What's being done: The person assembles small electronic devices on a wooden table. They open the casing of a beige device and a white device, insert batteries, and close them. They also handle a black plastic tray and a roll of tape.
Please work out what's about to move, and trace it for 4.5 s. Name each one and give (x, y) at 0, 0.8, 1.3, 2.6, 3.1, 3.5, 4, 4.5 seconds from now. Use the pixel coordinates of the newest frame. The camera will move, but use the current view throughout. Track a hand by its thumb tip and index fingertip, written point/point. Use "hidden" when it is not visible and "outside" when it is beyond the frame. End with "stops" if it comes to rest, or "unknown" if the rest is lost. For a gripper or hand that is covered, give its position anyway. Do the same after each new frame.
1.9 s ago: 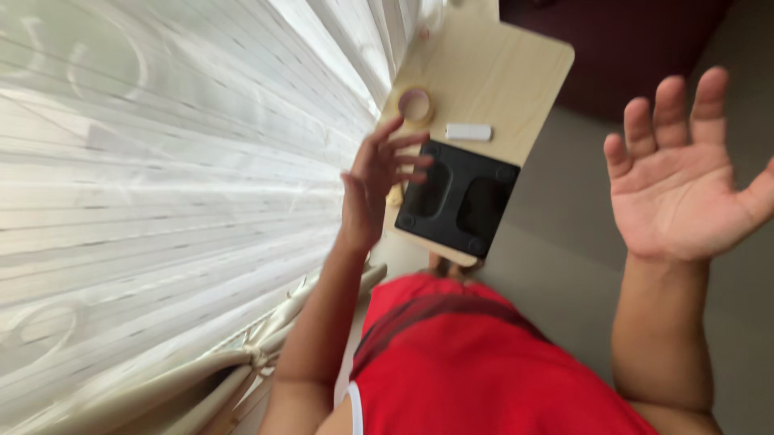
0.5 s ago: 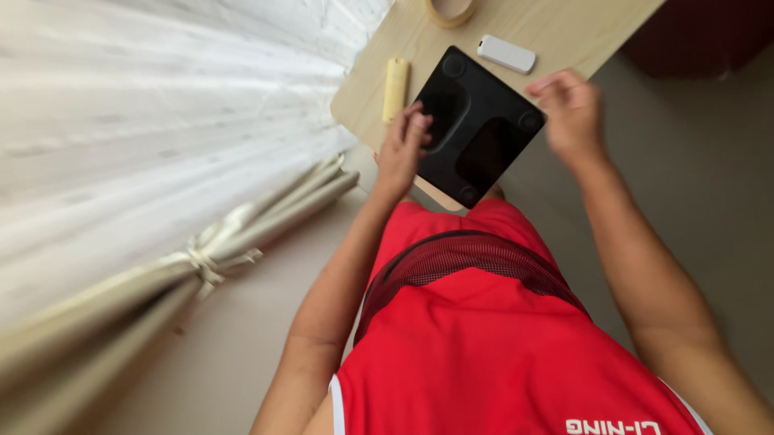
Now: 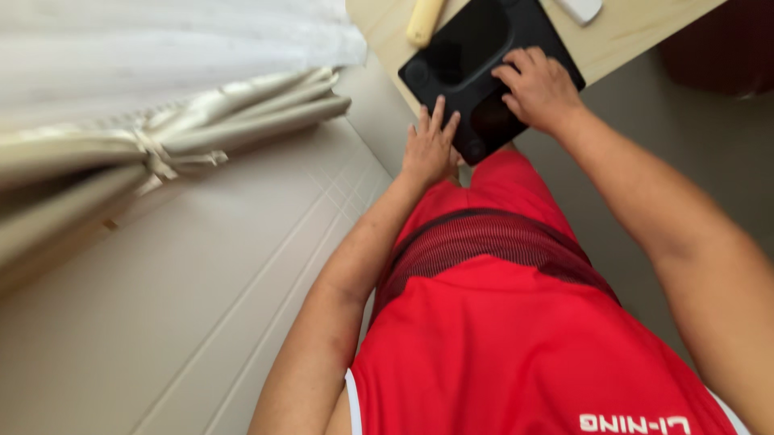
black battery cover: (483, 83) (493, 64) outside outside stops
left hand: (458, 159)/(457, 112) (474, 128)/(452, 94) (480, 123)/(462, 94) (464, 114)/(458, 80) (461, 117)/(458, 81) (466, 109)/(460, 77) (476, 115)/(455, 77) (473, 116)/(452, 82)
right hand: (506, 94)/(497, 69) (496, 75)/(494, 62) outside (471, 74)/(473, 42) (472, 66)/(472, 62) (481, 61)/(477, 56) (480, 19)/(472, 10) outside

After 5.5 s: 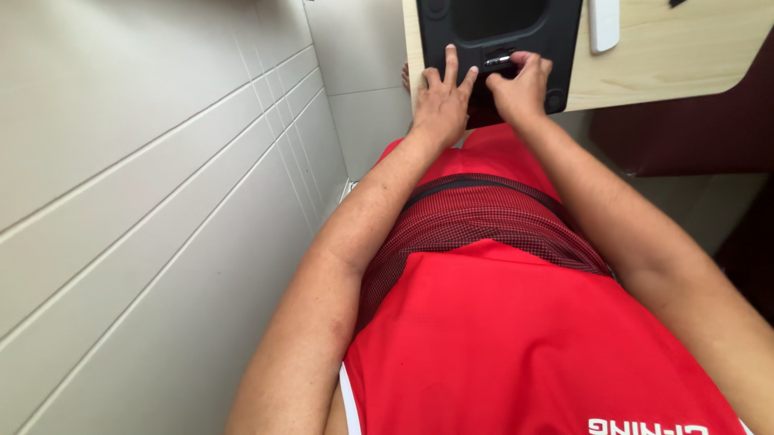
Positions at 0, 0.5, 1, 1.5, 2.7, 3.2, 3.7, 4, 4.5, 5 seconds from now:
beige remote control: outside outside outside outside outside (434, 70) (425, 88) (423, 98) (432, 114) (439, 99)
beige battery cover: hidden hidden hidden hidden outside (440, 82) (421, 107) (428, 140) (473, 119) (471, 122)
black and silver battery: (498, 59) (521, 14) hidden hidden hidden hidden hidden hidden hidden hidden
blue battery: hidden hidden hidden hidden hidden hidden hidden hidden (427, 133) (446, 128)
left hand: (463, 114)/(473, 67) (458, 110)/(475, 62) (487, 93)/(494, 41) (485, 55)/(476, 19) outside (400, 116)/(417, 78) (409, 138)/(432, 111) (413, 141)/(431, 133) (382, 133)/(438, 130) (411, 132)/(418, 148)
right hand: (494, 76)/(518, 56) (489, 56)/(500, 52) outside outside (530, 33)/outside (455, 86)/(472, 29) (428, 121)/(457, 101) (422, 146)/(462, 126) (488, 111)/(512, 106) (421, 151)/(434, 121)

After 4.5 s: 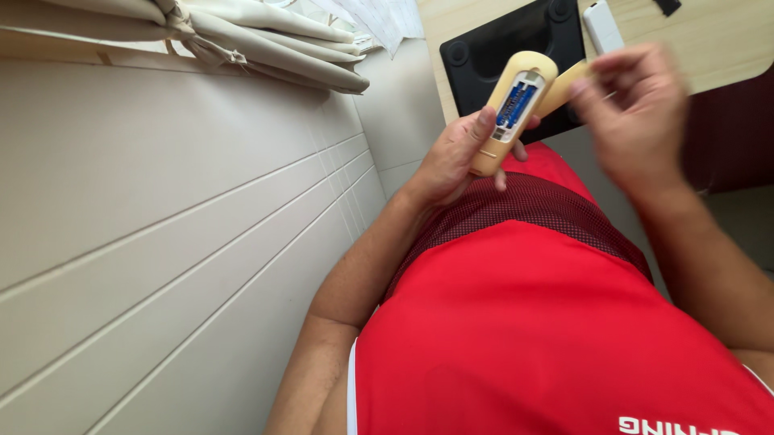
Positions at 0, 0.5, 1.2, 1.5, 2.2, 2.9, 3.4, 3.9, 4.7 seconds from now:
beige remote control: (513, 112) (514, 106) (515, 116) (525, 106) (581, 58) (625, 37) (538, 61) (544, 62) (558, 49)
beige battery cover: (562, 88) (559, 94) (554, 102) (553, 105) (567, 67) (586, 18) (569, 33) (557, 44) (577, 39)
blue battery: (512, 103) (521, 99) (534, 94) (578, 66) (608, 52) (639, 39) outside hidden hidden
blue battery: (521, 106) (531, 113) (539, 100) (539, 98) (585, 60) (631, 54) outside hidden hidden
left hand: (485, 106)/(528, 109) (500, 121)/(505, 139) (500, 102)/(518, 128) (506, 97)/(532, 115) (578, 84)/(572, 68) (619, 73)/(593, 24) (540, 64)/(539, 77) (538, 61)/(549, 62) (571, 78)/(559, 71)
right hand: (576, 77)/(598, 67) (517, 123)/(531, 87) (533, 117)/(527, 97) (588, 63)/(578, 62) (603, 43)/(596, 65) (660, 5)/(593, 17) outside outside (596, 18)/(599, 5)

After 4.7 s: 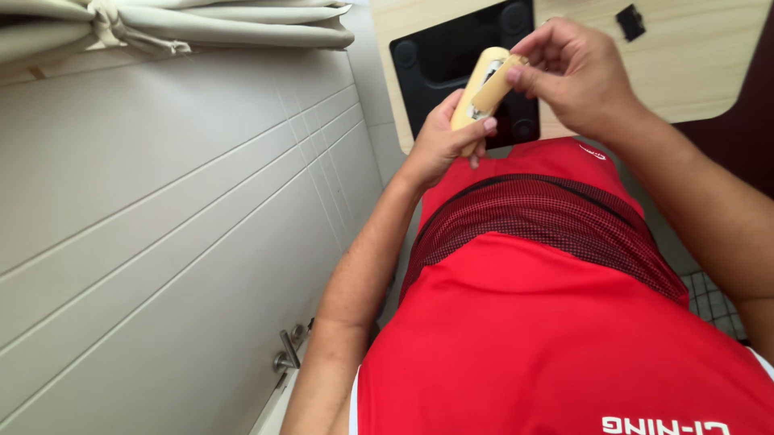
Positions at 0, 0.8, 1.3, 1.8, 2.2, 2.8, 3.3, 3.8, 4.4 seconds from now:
black battery cover: (630, 22) (654, 28) (666, 32) (598, 60) (481, 85) (462, 89) (451, 83) (449, 82) (460, 78)
beige remote control: (478, 93) (448, 97) outside hidden hidden hidden hidden hidden hidden
beige battery cover: (497, 85) (459, 91) outside hidden hidden hidden hidden hidden hidden
left hand: (492, 120)/(488, 107) (464, 115)/(469, 104) (460, 17)/outside (454, 29)/(441, 26) (449, 133)/(461, 100) (446, 134)/(461, 101) (448, 131)/(465, 94) (455, 129)/(474, 91) (456, 133)/(473, 86)
right hand: (513, 68)/(520, 51) (497, 70)/(510, 37) (655, 56)/(679, 35) (597, 73)/(606, 68) (494, 98)/(498, 98) (497, 93)/(496, 88) (491, 79)/(485, 81) (487, 77)/(490, 79) (489, 81)/(496, 78)

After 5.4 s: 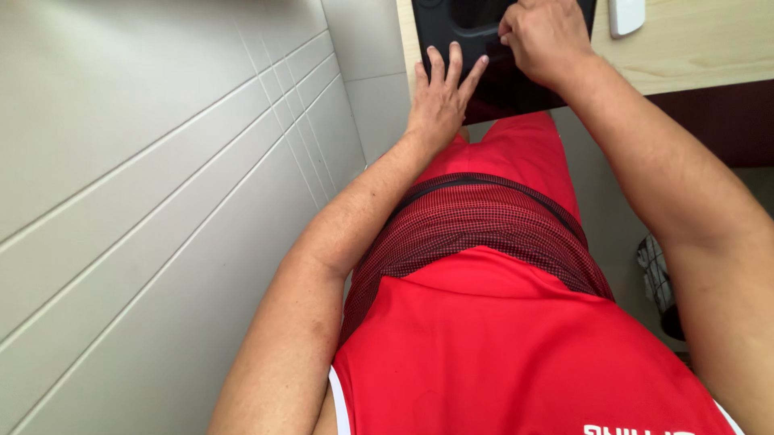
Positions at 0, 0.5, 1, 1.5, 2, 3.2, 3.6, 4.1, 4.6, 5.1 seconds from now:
black battery cover: (493, 43) (489, 49) (491, 27) stops
white remote control: (626, 16) (626, 16) outside (636, 49) (626, 32) (579, 54) (573, 47) (566, 16) outside (552, 60)
white battery cover: (626, 19) (626, 19) (608, 8) (632, 44) (616, 19) outside outside stops
black and red battery: hidden hidden hidden hidden hidden (593, 37) (597, 28) (603, 18) (612, 3) (608, 59)
black and red battery: hidden hidden hidden hidden hidden (604, 38) hidden hidden hidden (578, 37)
left hand: (459, 105)/(486, 55) (460, 95)/(482, 55) (492, 100)/(496, 47) (629, 57)/(622, 44) (630, 45)/(610, 42) (588, 80)/(579, 55) (578, 81)/(569, 57) (569, 56)/(567, 14) (562, 47)/outside (561, 87)/(569, 56)
right hand: (509, 36)/(512, 36) (496, 44)/(513, 12) (608, 18)/outside (643, 63)/(657, 29) (641, 36)/(648, 17) (612, 59)/outside (592, 38)/(576, 7) outside outside (623, 24)/(595, 15)

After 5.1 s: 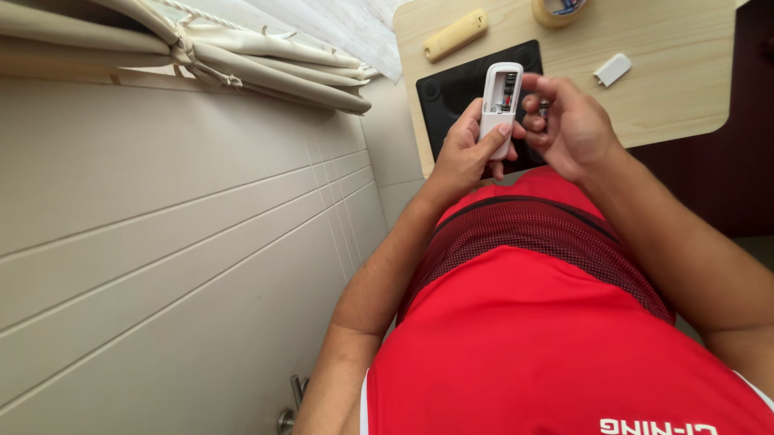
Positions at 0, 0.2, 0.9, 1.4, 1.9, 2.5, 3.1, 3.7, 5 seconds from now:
white remote control: (498, 110) (498, 110) (508, 147) (538, 143) (550, 82) (573, 64) (574, 60) (565, 65) (565, 65)
black and red battery: (543, 109) (548, 104) hidden hidden hidden hidden hidden (660, 37) (577, 135)
black and red battery: (509, 91) (517, 95) (526, 143) hidden hidden hidden hidden (664, 39) (584, 137)
left hand: (505, 123)/(509, 106) (501, 131)/(508, 117) (511, 157)/(513, 159) (542, 142)/(544, 147) (551, 97)/(541, 85) (565, 91)/(551, 65) (574, 104)/(565, 79) (522, 108)/(516, 102) (476, 125)/(482, 109)
right hand: (544, 85)/(525, 84) (515, 112)/(523, 67) (525, 155)/(526, 120) (566, 100)/(564, 107) (660, 48)/(647, 48) (647, 13)/(641, 11) outside (655, 13)/(648, 23) (576, 119)/(567, 121)

